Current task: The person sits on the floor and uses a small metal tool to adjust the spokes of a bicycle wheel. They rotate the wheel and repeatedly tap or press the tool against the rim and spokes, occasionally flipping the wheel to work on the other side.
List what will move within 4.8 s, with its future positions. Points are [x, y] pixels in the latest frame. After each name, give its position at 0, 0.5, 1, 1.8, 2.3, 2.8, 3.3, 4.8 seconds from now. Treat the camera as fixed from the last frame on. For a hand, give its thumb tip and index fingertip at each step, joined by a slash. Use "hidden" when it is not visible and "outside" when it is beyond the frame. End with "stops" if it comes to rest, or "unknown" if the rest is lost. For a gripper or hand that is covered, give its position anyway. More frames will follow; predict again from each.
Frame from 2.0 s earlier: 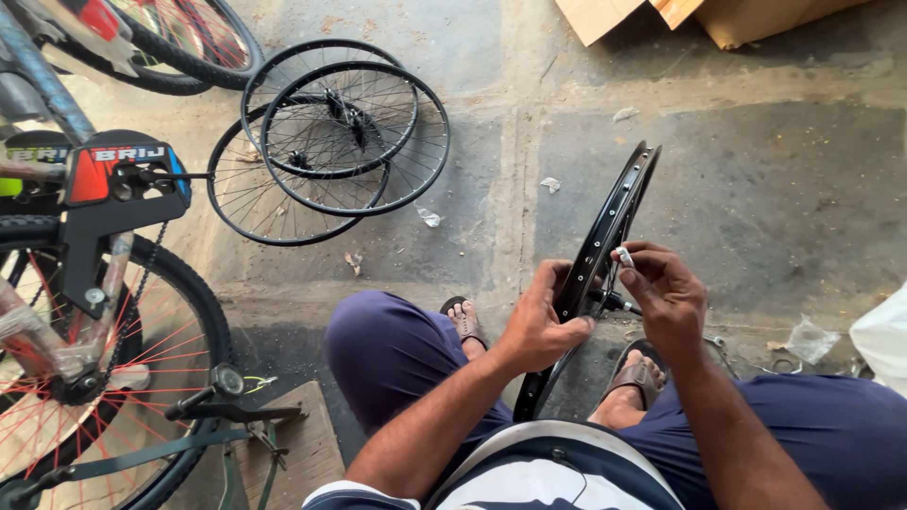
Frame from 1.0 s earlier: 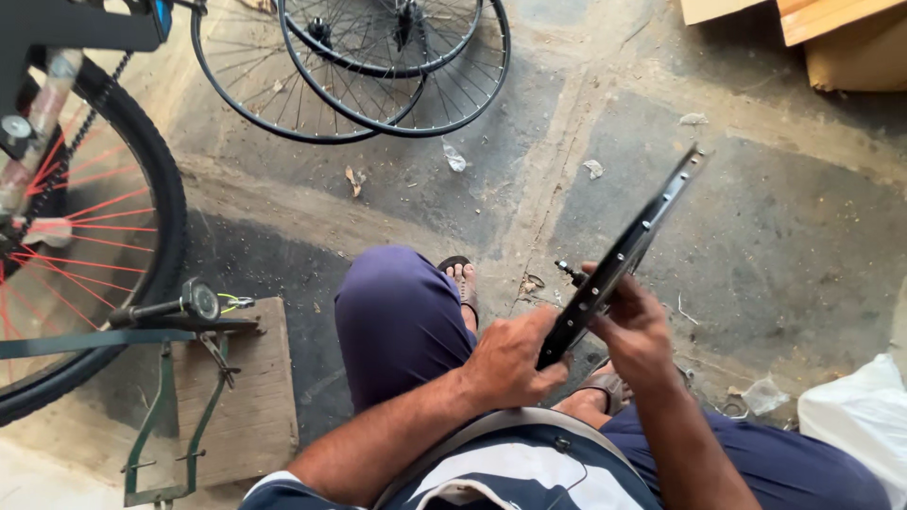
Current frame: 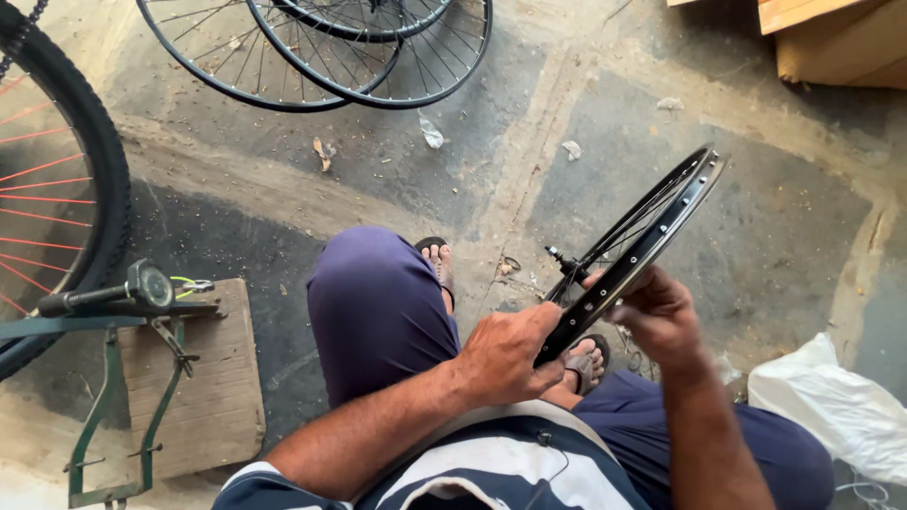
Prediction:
black spoked bicycle wheel: [609, 272] [605, 268] [599, 264] [576, 249] [581, 248] [573, 250] [573, 249] [587, 245]
small metal spoke wrench: [614, 310] [580, 299] [546, 287] [453, 283] [458, 290] [500, 272] [518, 256] [480, 262]
left hand: [573, 356]/[549, 333] [563, 356]/[553, 327] [624, 188]/[594, 132] [515, 147]/[485, 149] [522, 143]/[499, 139] [514, 147]/[495, 125] [489, 172]/[472, 154] [518, 146]/[482, 154]
right hand: [603, 312]/[607, 281] [590, 291]/[602, 272] [545, 299]/[547, 282] [473, 296]/[449, 273] [466, 297]/[454, 263] [506, 278]/[496, 261] [522, 275]/[517, 259] [475, 280]/[468, 256]

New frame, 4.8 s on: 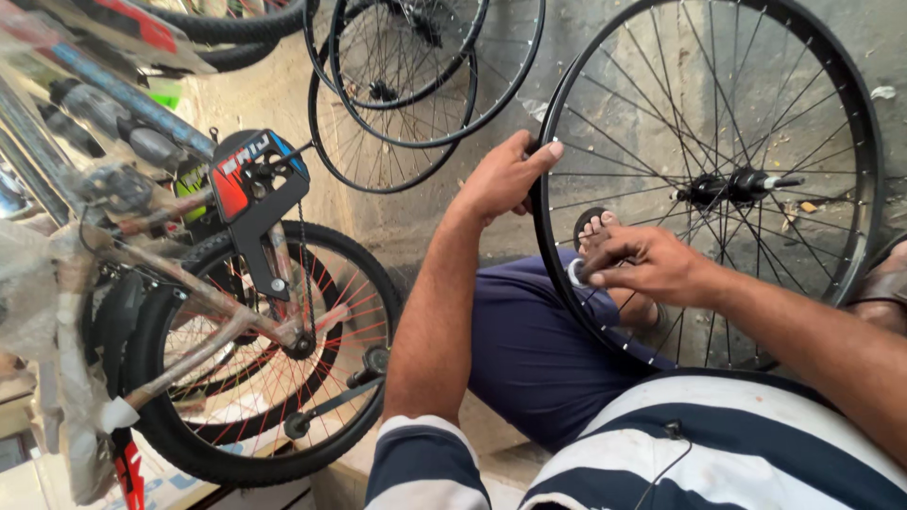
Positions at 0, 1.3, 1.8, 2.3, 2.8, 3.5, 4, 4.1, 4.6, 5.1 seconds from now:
small metal spoke wrench: [580, 272] [579, 284] [579, 278] [580, 273] [607, 303] [582, 268] [585, 275] [584, 274] [584, 274] [587, 281]
left hand: [558, 146]/[536, 168] [560, 152]/[544, 166] [564, 150]/[549, 163] [564, 129]/[551, 144] [563, 177]/[545, 167] [558, 127]/[549, 149] [564, 132]/[553, 149] [565, 131]/[555, 147] [569, 135]/[556, 151] [561, 135]/[549, 153]
right hand: [579, 293]/[566, 270] [574, 302]/[555, 282] [585, 297]/[591, 276] [578, 291]/[568, 261] [611, 318]/[606, 297] [597, 273]/[587, 253] [598, 275]/[591, 247] [590, 295]/[575, 266] [598, 299]/[596, 280] [589, 302]/[569, 276]

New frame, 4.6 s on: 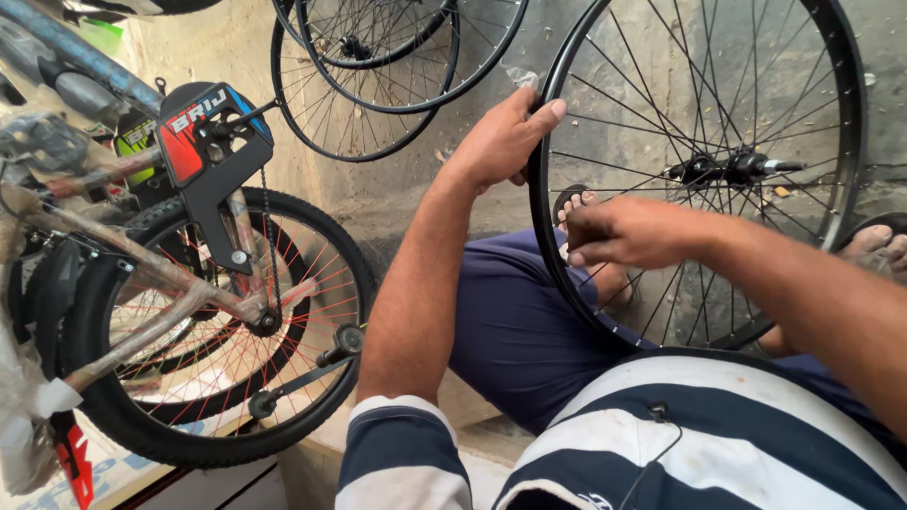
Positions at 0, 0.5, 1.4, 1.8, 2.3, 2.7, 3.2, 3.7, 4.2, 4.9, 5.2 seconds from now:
small metal spoke wrench: [568, 252] [570, 259] [569, 249] [571, 240] [568, 243] [572, 249] [566, 250] [569, 255] [576, 254] [606, 270] [576, 244]
left hand: [562, 105]/[547, 122] [553, 104]/[538, 124] [562, 111]/[548, 128] [555, 93]/[545, 131] [557, 95]/[545, 131] [561, 104]/[547, 138] [561, 109]/[544, 141] [562, 110]/[548, 139] [562, 113]/[545, 142] [577, 122]/[555, 119] [576, 130]/[550, 132]
right hand: [581, 278]/[579, 259] [572, 281]/[552, 254] [577, 251]/[573, 232] [585, 248]/[575, 220] [578, 253]/[568, 220] [588, 250]/[578, 238] [572, 255]/[565, 229] [582, 263]/[573, 234] [572, 273]/[551, 250] [612, 286]/[606, 271] [590, 258]/[583, 239]

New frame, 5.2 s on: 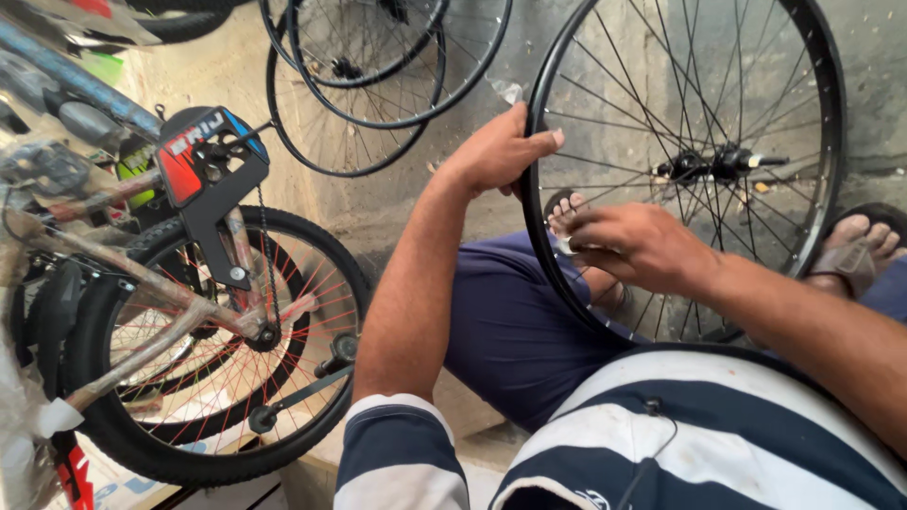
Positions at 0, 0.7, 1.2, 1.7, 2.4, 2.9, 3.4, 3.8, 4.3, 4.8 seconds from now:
small metal spoke wrench: [565, 245] [568, 258] [570, 255] [569, 258] [568, 250] [564, 244] [569, 253] [595, 273] [565, 252] [567, 259]
left hand: [560, 134]/[536, 137] [563, 140]/[538, 141] [560, 106]/[546, 138] [559, 114]/[539, 145] [557, 113]/[535, 145] [556, 114]/[536, 147] [572, 78]/[544, 68] [546, 101]/[533, 148] [547, 90]/[535, 128] [550, 101]/[533, 131]
right hand: [579, 258]/[572, 240] [579, 273]/[564, 249] [583, 277]/[575, 258] [576, 290]/[555, 258] [576, 263]/[566, 238] [577, 243]/[562, 223] [577, 263]/[568, 245] [601, 286]/[594, 267] [570, 264]/[565, 253] [570, 268]/[565, 243]

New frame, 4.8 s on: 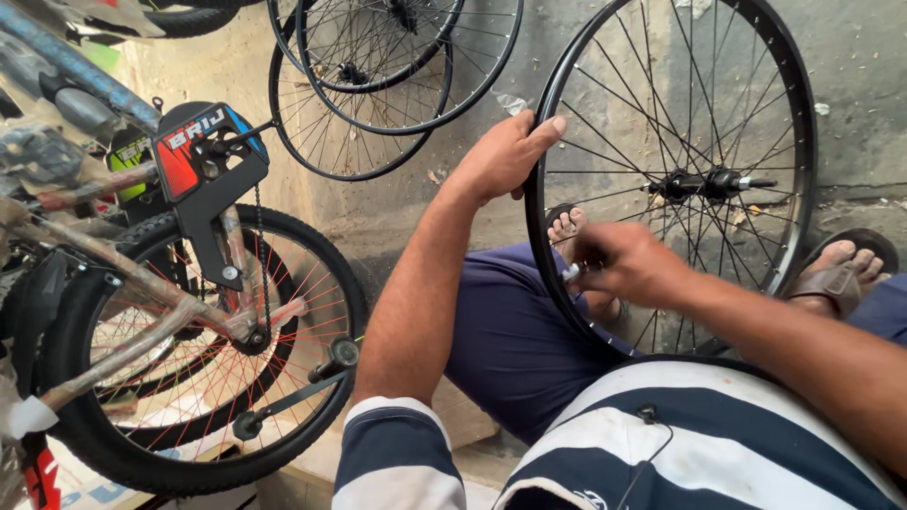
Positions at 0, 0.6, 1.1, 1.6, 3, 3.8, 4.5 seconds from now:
left hand: [562, 120]/[543, 148] [564, 118]/[540, 147] [561, 128]/[534, 156] [560, 127]/[536, 157] [563, 123]/[540, 112] [556, 132]/[541, 160] [559, 132]/[541, 158]
right hand: [572, 282]/[567, 257] [579, 287]/[575, 269] [577, 297]/[554, 275] [584, 296]/[572, 271] [586, 295]/[578, 283] [564, 273]/[557, 253] [563, 289]/[547, 262]

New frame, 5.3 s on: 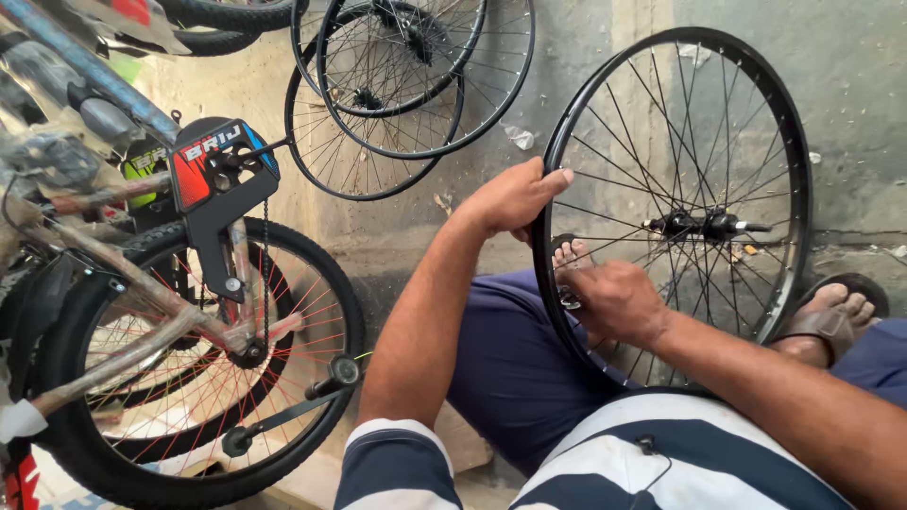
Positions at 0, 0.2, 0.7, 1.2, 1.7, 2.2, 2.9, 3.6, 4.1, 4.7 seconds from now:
left hand: [569, 171]/[547, 198] [565, 173]/[547, 198] [566, 174]/[544, 203] [569, 138]/[544, 139] [558, 158]/[541, 209] [553, 148]/[538, 190] [554, 152]/[540, 194] [559, 155]/[538, 201] [557, 161]/[541, 199] [553, 168]/[538, 204]
right hand: [575, 291]/[564, 265] [570, 321]/[555, 298] [580, 321]/[571, 294] [581, 327]/[558, 290] [576, 297]/[563, 282] [578, 289]/[561, 271] [570, 280]/[558, 279] [579, 313]/[573, 294] [567, 322]/[554, 295] [560, 305]/[566, 275]

